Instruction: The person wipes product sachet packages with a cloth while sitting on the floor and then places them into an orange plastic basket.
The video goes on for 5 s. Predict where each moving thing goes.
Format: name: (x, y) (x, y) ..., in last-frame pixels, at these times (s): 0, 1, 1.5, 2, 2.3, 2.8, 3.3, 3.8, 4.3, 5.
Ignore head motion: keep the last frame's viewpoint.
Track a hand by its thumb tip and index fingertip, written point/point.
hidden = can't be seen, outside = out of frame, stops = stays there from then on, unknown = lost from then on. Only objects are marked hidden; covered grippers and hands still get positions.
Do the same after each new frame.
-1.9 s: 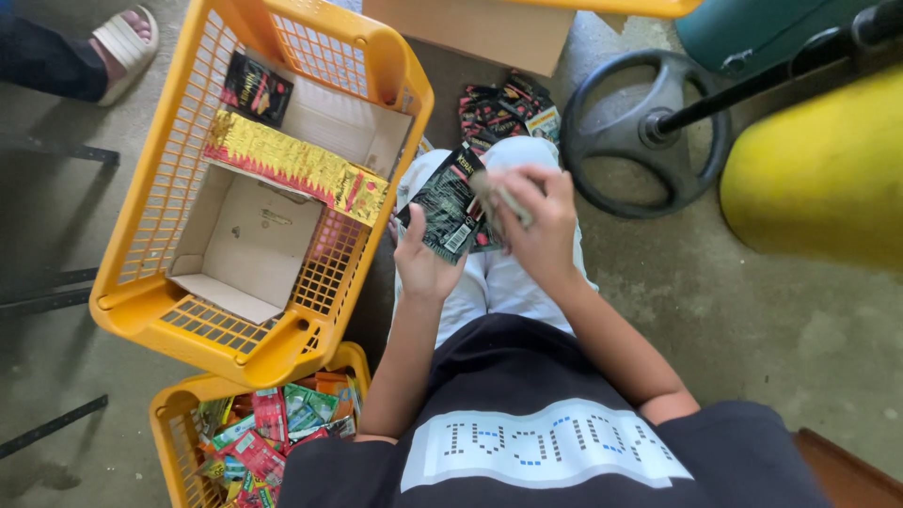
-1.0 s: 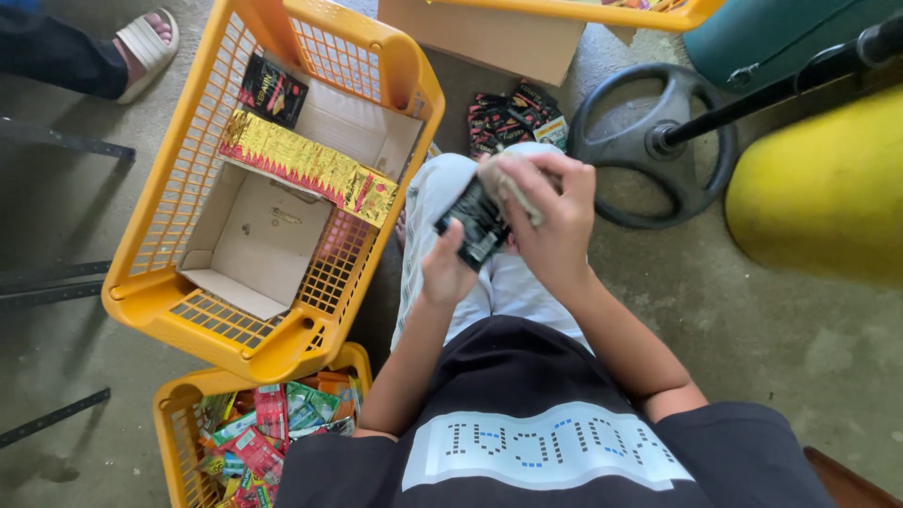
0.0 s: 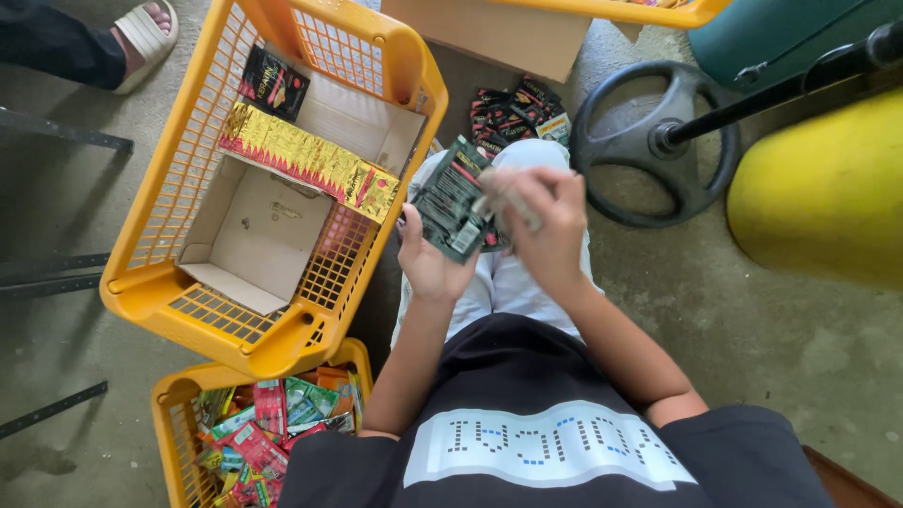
beige cloth: (508, 202) (515, 276) (545, 268) (539, 276) (539, 262) (464, 205) (535, 153) (678, 194) (653, 225) (650, 221)
black Keratin sachet: (454, 200) (479, 204) (475, 211) (481, 201) (480, 200) (491, 169) (458, 192) (282, 101) (302, 100) (304, 109)
left hand: (399, 204)/(439, 180) (423, 214)/(475, 160) (497, 215)/(452, 165) (470, 216)/(456, 186) (451, 206)/(455, 185) (448, 220)/(466, 195) (431, 201)/(431, 183) (285, 129)/(277, 120) (304, 115)/(291, 100) (297, 121)/(293, 105)
right hand: (499, 204)/(505, 181) (523, 254)/(520, 169) (553, 241)/(513, 193) (548, 238)/(515, 199) (546, 227)/(525, 193) (452, 223)/(445, 193) (541, 147)/(538, 119) (716, 173)/(704, 165) (677, 201)/(669, 196) (670, 199)/(662, 196)

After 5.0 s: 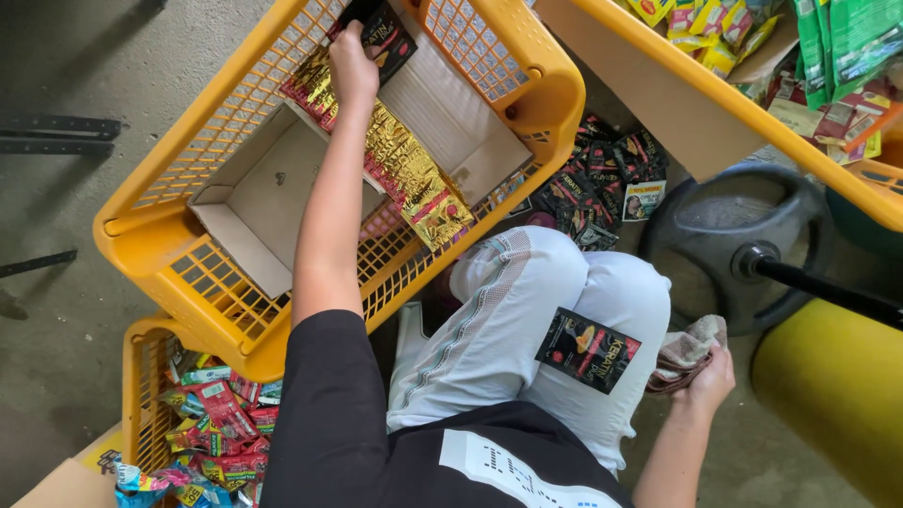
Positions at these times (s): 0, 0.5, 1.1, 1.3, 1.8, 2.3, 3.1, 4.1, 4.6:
beige cloth: (686, 353) (685, 355) (681, 352) (681, 353) (678, 352) (676, 352) (673, 347) (665, 348) (669, 361)
black Keratin sachet: (378, 40) (376, 42) (374, 46) (375, 46) (374, 44) (378, 44) (373, 41) (345, 35) (345, 35)
left hand: (364, 52)/(365, 28) (363, 55)/(358, 29) (362, 53)/(359, 29) (361, 57)/(360, 31) (360, 51)/(355, 20) (361, 59)/(366, 6) (353, 60)/(357, 6) (419, 81)/(423, 67) (562, 359)/(556, 320)
right hand: (719, 347)/(713, 337) (716, 349)/(709, 339) (708, 346)/(703, 337) (708, 345)/(704, 337) (704, 343)/(700, 334) (703, 341)/(698, 333) (699, 338)/(694, 331) (702, 340)/(701, 328) (716, 361)/(717, 348)

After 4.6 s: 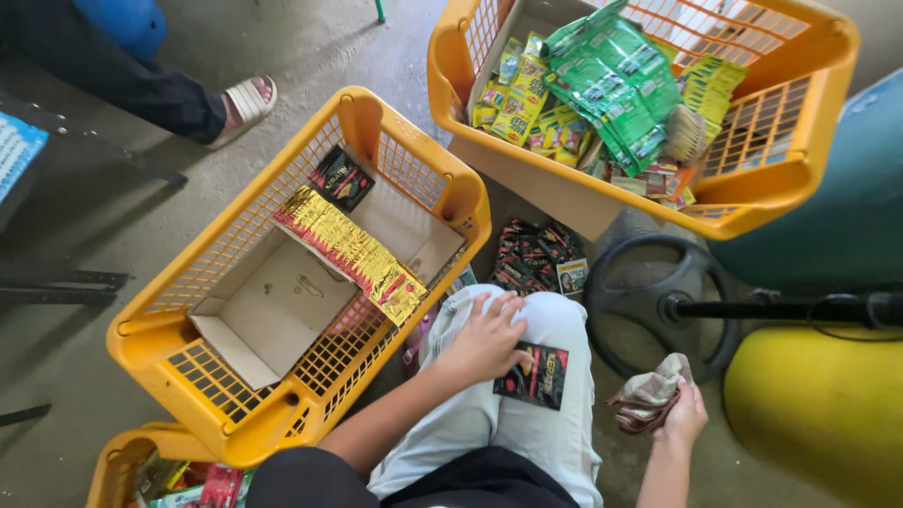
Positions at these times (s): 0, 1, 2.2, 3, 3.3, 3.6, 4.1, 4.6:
beige cloth: (649, 394) (558, 397) (529, 378) (638, 321) (628, 365) (539, 353) (528, 337) (535, 325)
black Keratin sachet: (532, 374) (525, 364) (527, 319) (549, 389) (547, 358) (528, 353) (500, 344) (504, 340)
left hand: (531, 359)/(518, 325) (503, 337)/(519, 339) (472, 329)/(516, 314) (501, 354)/(547, 348) (496, 314)/(555, 325) (493, 316)/(536, 318) (477, 316)/(525, 320) (465, 305)/(519, 313)
right hand: (685, 381)/(683, 371) (578, 394)/(586, 351) (511, 383)/(529, 356) (629, 319)/(657, 305) (656, 317)/(650, 309) (542, 368)/(538, 329) (512, 357)/(520, 344) (526, 345)/(529, 340)

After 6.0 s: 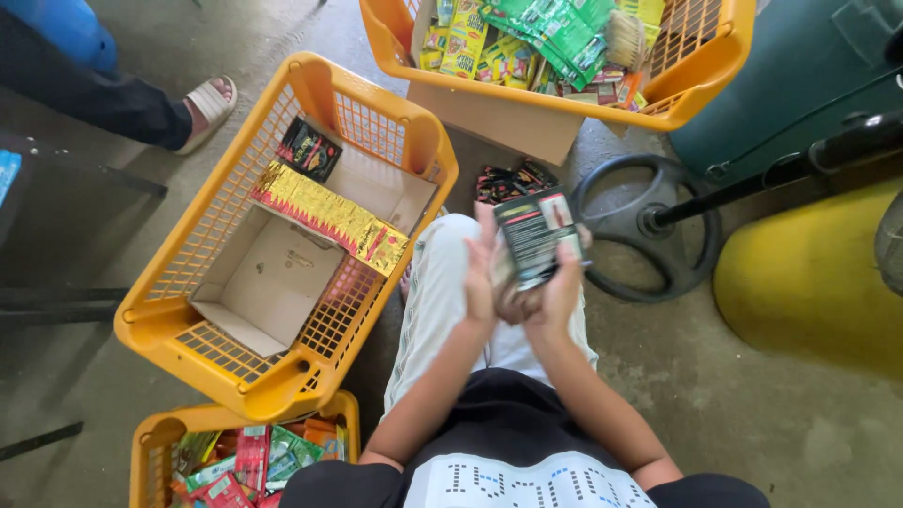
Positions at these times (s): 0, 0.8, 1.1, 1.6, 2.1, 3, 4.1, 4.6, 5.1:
beige cloth: (516, 294) (508, 241) (517, 229) (447, 264) (446, 253) (423, 222) (473, 228) (490, 243) (510, 267)
black Keratin sachet: (538, 237) (476, 281) (481, 274) (495, 232) hidden hidden hidden hidden hidden
left hand: (461, 235)/(478, 202) (460, 225)/(479, 223) (457, 232)/(489, 223) (447, 229)/(490, 202) (442, 248)/(462, 201) (379, 239)/(395, 206) (462, 246)/(470, 229) (477, 274)/(487, 253) (474, 285)/(485, 249)
right hand: (567, 231)/(578, 215) (481, 266)/(495, 224) (484, 252)/(510, 207) (465, 302)/(460, 237) (480, 179)/(465, 143) (400, 260)/(395, 204) (477, 234)/(474, 199) (514, 253)/(505, 209) (536, 290)/(521, 232)

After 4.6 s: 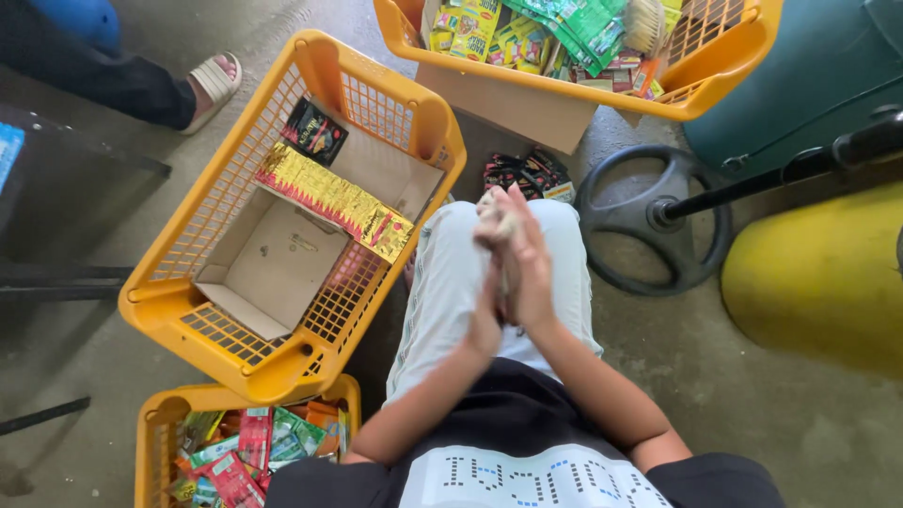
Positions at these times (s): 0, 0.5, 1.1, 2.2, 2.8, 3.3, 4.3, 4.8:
beige cloth: (497, 233) (517, 257) (546, 275) (526, 272) (487, 286) (493, 257) (487, 217) (486, 203)
black Keratin sachet: hidden hidden hidden hidden (487, 221) (477, 230) (479, 274) (506, 289)
left hand: (480, 265)/(491, 244) (478, 275)/(490, 240) (528, 364)/(546, 297) (503, 311)/(541, 244) (450, 226)/(473, 173) (452, 220)/(497, 186) (473, 228)/(515, 210) (490, 231)/(485, 219)
right hand: (521, 244)/(513, 199) (544, 281)/(529, 222) (559, 310)/(545, 231) (560, 307)/(545, 230) (472, 319)/(494, 264) (472, 285)/(482, 254) (483, 243)/(475, 226) (478, 225)/(478, 202)

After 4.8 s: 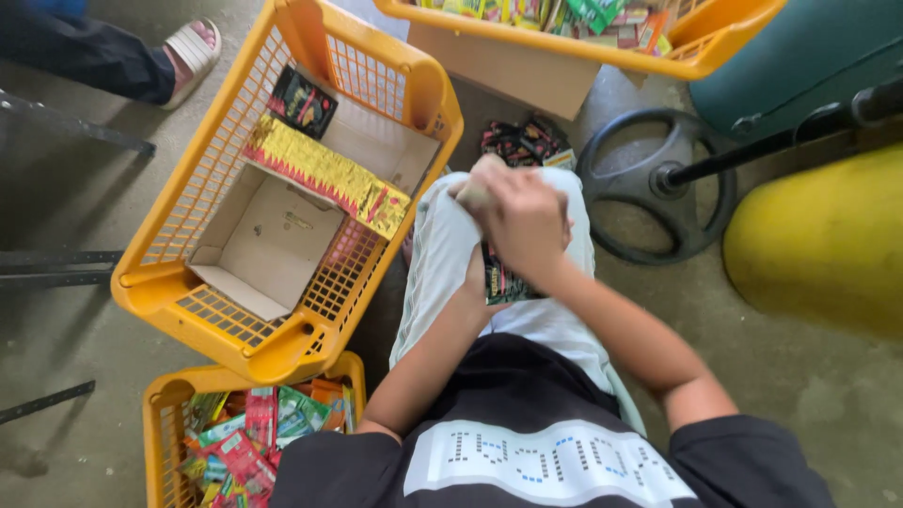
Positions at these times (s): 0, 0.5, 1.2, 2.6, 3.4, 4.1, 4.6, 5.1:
beige cloth: (483, 189) (457, 205) (470, 262) (606, 247) (560, 205) (509, 242) (504, 247) (498, 241)
black Keratin sachet: (506, 277) (498, 287) (465, 222) (457, 234) (524, 265) (512, 231) (503, 207) (497, 205)
left hand: (487, 216)/(482, 205) (464, 230)/(493, 205) (417, 193)/(471, 160) (414, 210)/(437, 183) (448, 251)/(523, 208) (479, 247)/(498, 189) (456, 230)/(490, 185) (428, 220)/(490, 183)
right hand: (475, 212)/(474, 188) (451, 229)/(451, 198) (467, 276)/(455, 256) (638, 209)/(627, 186) (535, 233)/(542, 213) (492, 287)/(504, 231) (487, 262)/(492, 241) (472, 264)/(471, 234)

